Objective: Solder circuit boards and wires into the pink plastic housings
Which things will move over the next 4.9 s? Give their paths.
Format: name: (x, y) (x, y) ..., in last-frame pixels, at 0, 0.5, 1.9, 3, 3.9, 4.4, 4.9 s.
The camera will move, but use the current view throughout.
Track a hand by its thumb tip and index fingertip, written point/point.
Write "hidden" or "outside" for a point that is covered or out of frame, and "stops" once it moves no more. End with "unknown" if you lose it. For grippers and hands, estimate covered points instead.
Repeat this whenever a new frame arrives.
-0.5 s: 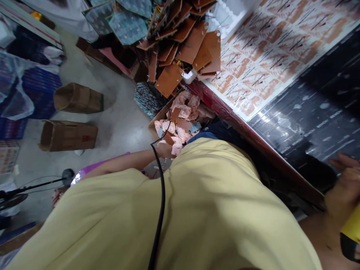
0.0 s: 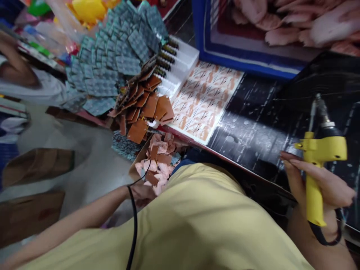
yellow soldering gun: hidden outside outside (317, 150) (296, 145) (290, 143) (283, 140)
pink plastic housing: hidden hidden hidden (276, 143) (255, 146) (250, 146) (246, 144)
pink plastic housing: hidden hidden (248, 109) (237, 119) stops
pink plastic housing: hidden hidden hidden (229, 90) (225, 86) (222, 99) (225, 101)
pink plastic housing: hidden hidden (227, 79) (236, 83) (233, 79) (234, 78) (238, 79)

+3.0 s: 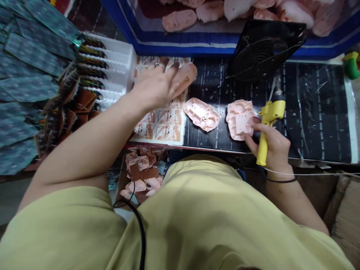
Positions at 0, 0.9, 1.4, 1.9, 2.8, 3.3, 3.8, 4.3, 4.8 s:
yellow soldering gun: (271, 115) (255, 117) (250, 116) (244, 116) (252, 118) (250, 119) (250, 117) (224, 111) (221, 112)
pink plastic housing: (240, 120) (225, 130) (222, 132) (217, 132) (209, 134) (209, 134) (209, 134) (203, 136) (202, 139)
pink plastic housing: (179, 86) (175, 82) (176, 97) (183, 96) (188, 90) stops
green and brown circuit board with wires: hidden hidden hidden hidden hidden (77, 98) (134, 94) (188, 130) (196, 134)
left hand: (183, 84)/(178, 66) (180, 100)/(178, 75) (176, 93)/(180, 96) (180, 94)/(182, 85) (136, 143)/(137, 121) (68, 90)/(66, 94) (133, 88)/(133, 81) (187, 135)/(179, 124) (202, 124)/(202, 121)
right hand: (245, 135)/(251, 127) (233, 143)/(236, 132) (231, 142)/(235, 132) (228, 142)/(230, 132) (233, 135)/(234, 131) (234, 134)/(235, 133) (234, 134)/(233, 133) (207, 138)/(212, 133) (205, 134)/(208, 133)

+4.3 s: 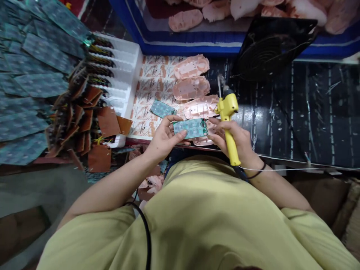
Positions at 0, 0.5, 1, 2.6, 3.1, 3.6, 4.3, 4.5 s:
yellow soldering gun: (227, 110) (223, 111) (238, 119) (235, 125) (247, 142) (265, 165) (248, 164) (251, 165)
pink plastic housing: (205, 135) (203, 138) (210, 134) (212, 131) (213, 137) stops
green and brown circuit board with wires: (190, 128) (197, 133) hidden (193, 147) (191, 151) (191, 153) stops
left hand: (189, 133)/(181, 122) (203, 123)/(205, 120) (211, 116)/(204, 119) (203, 128)/(203, 131) (204, 135)/(203, 138) (206, 135)/(204, 139) stops
right hand: (209, 137)/(214, 132) (207, 133)/(210, 132) (220, 150)/(224, 136) (221, 144)/(221, 141) unknown

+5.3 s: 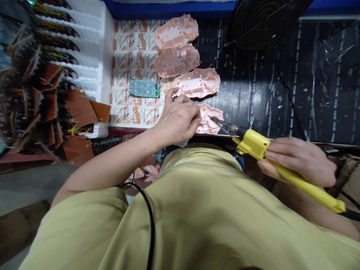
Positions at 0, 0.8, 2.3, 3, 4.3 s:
yellow soldering gun: (257, 146) (257, 140) hidden (220, 62) hidden
pink plastic housing: (198, 83) (198, 83) (198, 83) (196, 91) (203, 95)
left hand: (197, 118)/(195, 123) (197, 116)/(195, 120) (179, 94)/(178, 96) (169, 61)/(166, 75) (194, 91)/(194, 95)
right hand: (254, 159)/(258, 159) (255, 151)/(263, 146) unknown

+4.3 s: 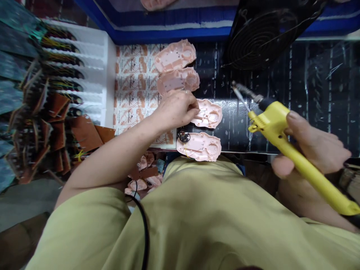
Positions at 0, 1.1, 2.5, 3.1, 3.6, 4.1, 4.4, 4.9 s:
yellow soldering gun: hidden (251, 131) (252, 138) (260, 139) (266, 143) (270, 154) (253, 172) (247, 169)
left hand: (194, 110)/(195, 113) (195, 111)/(196, 113) (195, 117)/(196, 118) (198, 116)/(197, 114) (191, 152)/(192, 155) (194, 139)/(191, 140) (198, 140)/(195, 142) (198, 139)/(195, 142)

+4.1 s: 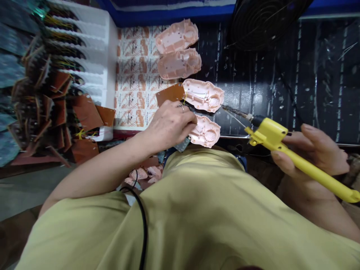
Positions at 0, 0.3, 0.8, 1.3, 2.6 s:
yellow soldering gun: (272, 136) (254, 153) (248, 152) (245, 152) (273, 117)
left hand: (194, 123)/(191, 125) (198, 123)/(195, 127) (198, 122)/(195, 127) (196, 123)/(193, 129) (188, 125)/(186, 114)
right hand: (268, 148)/(295, 129) (255, 164)/(267, 157) (247, 164)/(256, 164) (246, 164)/(256, 166) (252, 140)/(255, 127)

